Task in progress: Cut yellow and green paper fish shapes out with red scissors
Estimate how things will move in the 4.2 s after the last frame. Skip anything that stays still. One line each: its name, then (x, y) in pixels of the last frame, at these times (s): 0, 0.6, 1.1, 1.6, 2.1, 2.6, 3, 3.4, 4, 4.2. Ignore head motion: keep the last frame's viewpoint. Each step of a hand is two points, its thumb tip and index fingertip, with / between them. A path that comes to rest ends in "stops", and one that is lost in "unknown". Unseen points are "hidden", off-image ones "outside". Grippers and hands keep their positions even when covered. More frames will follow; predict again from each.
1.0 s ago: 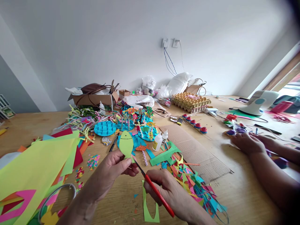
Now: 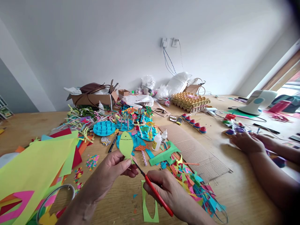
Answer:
light green paper fish: (126, 145) (127, 146) (128, 147) (135, 152) (143, 160) (134, 158) (130, 161) (126, 164) (125, 160) (125, 159)
red-handled scissors: (150, 183) (150, 184) (149, 183) (160, 159) (164, 148) (157, 156) (152, 154) (147, 179) (141, 181) (141, 181)
left hand: (135, 160)/(138, 164) (136, 161)/(139, 166) (137, 161)/(138, 165) (140, 169)/(141, 173) (137, 165)/(139, 170) (133, 156)/(134, 159) (133, 157)/(132, 162) (127, 156)/(128, 163) (124, 152)/(120, 161) (125, 152)/(123, 160)
right hand: (140, 183)/(157, 195) (141, 183)/(156, 195) (140, 182)/(155, 194) (145, 168)/(150, 164) (150, 157)/(154, 149) (141, 162)/(146, 154) (135, 161)/(141, 153) (139, 176)/(141, 189) (133, 174)/(136, 188) (133, 174)/(135, 188)

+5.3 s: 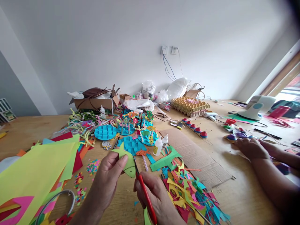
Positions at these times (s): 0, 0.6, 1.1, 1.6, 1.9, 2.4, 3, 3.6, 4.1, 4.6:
light green paper fish: (128, 164) (128, 163) (131, 166) (131, 167) (132, 168) (132, 169) (134, 170) (134, 174) (134, 176) (133, 177)
red-handled scissors: (143, 186) (144, 185) (146, 185) (146, 185) (147, 187) (148, 187) (149, 188) (151, 188) (152, 189) (152, 190)
left hand: (129, 157)/(127, 164) (129, 157)/(129, 160) (132, 159)/(130, 166) (132, 160)/(131, 168) (133, 160)/(131, 167) (134, 162)/(134, 169) (135, 162)/(135, 169) (137, 165)/(138, 171) (139, 167)/(144, 169) (139, 167)/(143, 173)
right hand: (133, 179)/(144, 195) (133, 178)/(143, 195) (138, 180)/(145, 193) (140, 180)/(146, 196) (139, 181)/(147, 198) (141, 185)/(147, 200) (140, 182)/(149, 199) (142, 183)/(149, 199) (142, 185)/(155, 200) (144, 188)/(157, 200)

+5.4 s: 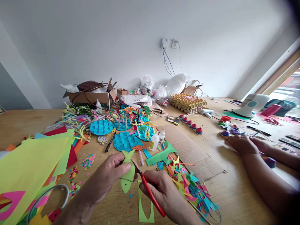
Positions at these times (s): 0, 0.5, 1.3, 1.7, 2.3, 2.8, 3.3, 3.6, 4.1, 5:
light green paper fish: (127, 174) (127, 172) (127, 173) (127, 173) (126, 176) (130, 172) (136, 177) (139, 175) stops
red-handled scissors: (146, 185) (146, 184) (146, 185) (146, 184) (145, 185) (144, 188) (147, 191) (149, 195) (150, 197) (152, 199)
left hand: (134, 165)/(138, 169) (132, 160)/(133, 169) (134, 161)/(136, 169) (130, 158)/(131, 164) (130, 157)/(127, 164) (130, 156)/(128, 158) (135, 160)/(132, 159) (135, 162)/(132, 168) (134, 161)/(131, 170) (132, 162)/(128, 171)
right hand: (139, 184)/(153, 193) (139, 183)/(152, 193) (138, 182)/(152, 193) (137, 182)/(153, 193) (136, 181)/(148, 193) (133, 179)/(136, 195) (132, 177)/(137, 195) (133, 181)/(131, 195) (134, 182)/(130, 193) (135, 182)/(138, 198)

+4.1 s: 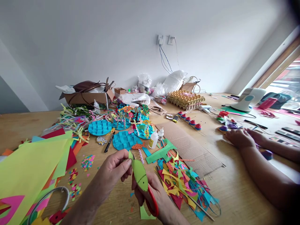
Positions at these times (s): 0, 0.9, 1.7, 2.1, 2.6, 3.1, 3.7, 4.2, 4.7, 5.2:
light green paper fish: (140, 173) (140, 175) (142, 173) (144, 173) (144, 173) (145, 172) (142, 172) (134, 176) (135, 164) (129, 177)
red-handled scissors: (150, 194) (153, 196) (149, 194) (147, 191) (147, 191) (148, 191) (155, 171) (147, 167) (151, 158) (154, 152)
left hand: (133, 160)/(131, 169) (131, 161)/(128, 170) (133, 160)/(130, 171) (137, 160)/(130, 170) (136, 160)/(131, 170) (135, 161)/(131, 171) (132, 160)/(128, 169) (129, 157)/(125, 168) (119, 147)/(126, 157) (134, 163)/(128, 173)
right hand: (134, 181)/(130, 192) (134, 181)/(139, 196) (136, 177)/(138, 195) (137, 177)/(141, 196) (136, 178)/(140, 196) (136, 178)/(137, 193) (147, 166)/(146, 179) (133, 177)/(140, 172) (135, 165)/(140, 158) (137, 164)/(141, 157)

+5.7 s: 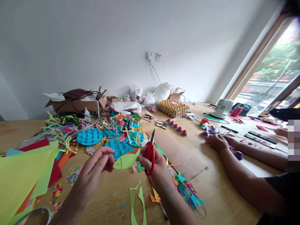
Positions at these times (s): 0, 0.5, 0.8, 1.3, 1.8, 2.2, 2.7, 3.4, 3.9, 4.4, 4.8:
light green paper fish: (126, 161) (111, 159) (111, 159) (117, 159) (95, 150) (48, 190) outside outside stops
red-handled scissors: (150, 152) (137, 160) (139, 162) (144, 159) (129, 184) (121, 194) (133, 184) outside outside stops
green paper scrap with fish-shaped hole: (138, 207) (138, 207) (138, 207) (138, 207) (138, 207) (138, 207) (138, 207) (138, 207) (137, 210) (137, 206) (179, 175)
left hand: (113, 157)/(116, 156) (122, 160)/(121, 168) (119, 163)/(118, 171) (124, 166)/(122, 174) (102, 160)/(102, 155) (42, 208)/(48, 191) outside outside outside/(134, 216) outside/(134, 214) (106, 221)/(114, 214)
right hand: (137, 158)/(141, 154) (125, 163)/(128, 159) (129, 166)/(131, 162) (130, 164)/(134, 160) (126, 185)/(127, 185) (124, 193)/(125, 196) (133, 183)/(135, 185) outside outside (150, 224)/(143, 224) (184, 188)/(183, 195)

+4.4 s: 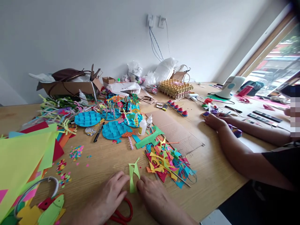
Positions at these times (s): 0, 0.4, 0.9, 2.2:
red-handled scissors: (122, 211) (122, 211) (111, 214) outside
green paper scrap with fish-shaped hole: (134, 176) (174, 150) (157, 186) (157, 186)
left hand: (121, 190)/(131, 182) (105, 187)/(112, 182) (94, 210)/(107, 202) (40, 221)/(50, 213)
right hand: (145, 189)/(139, 189) (178, 162)/(176, 167) (168, 165)/(165, 167) (99, 222)/(94, 206)

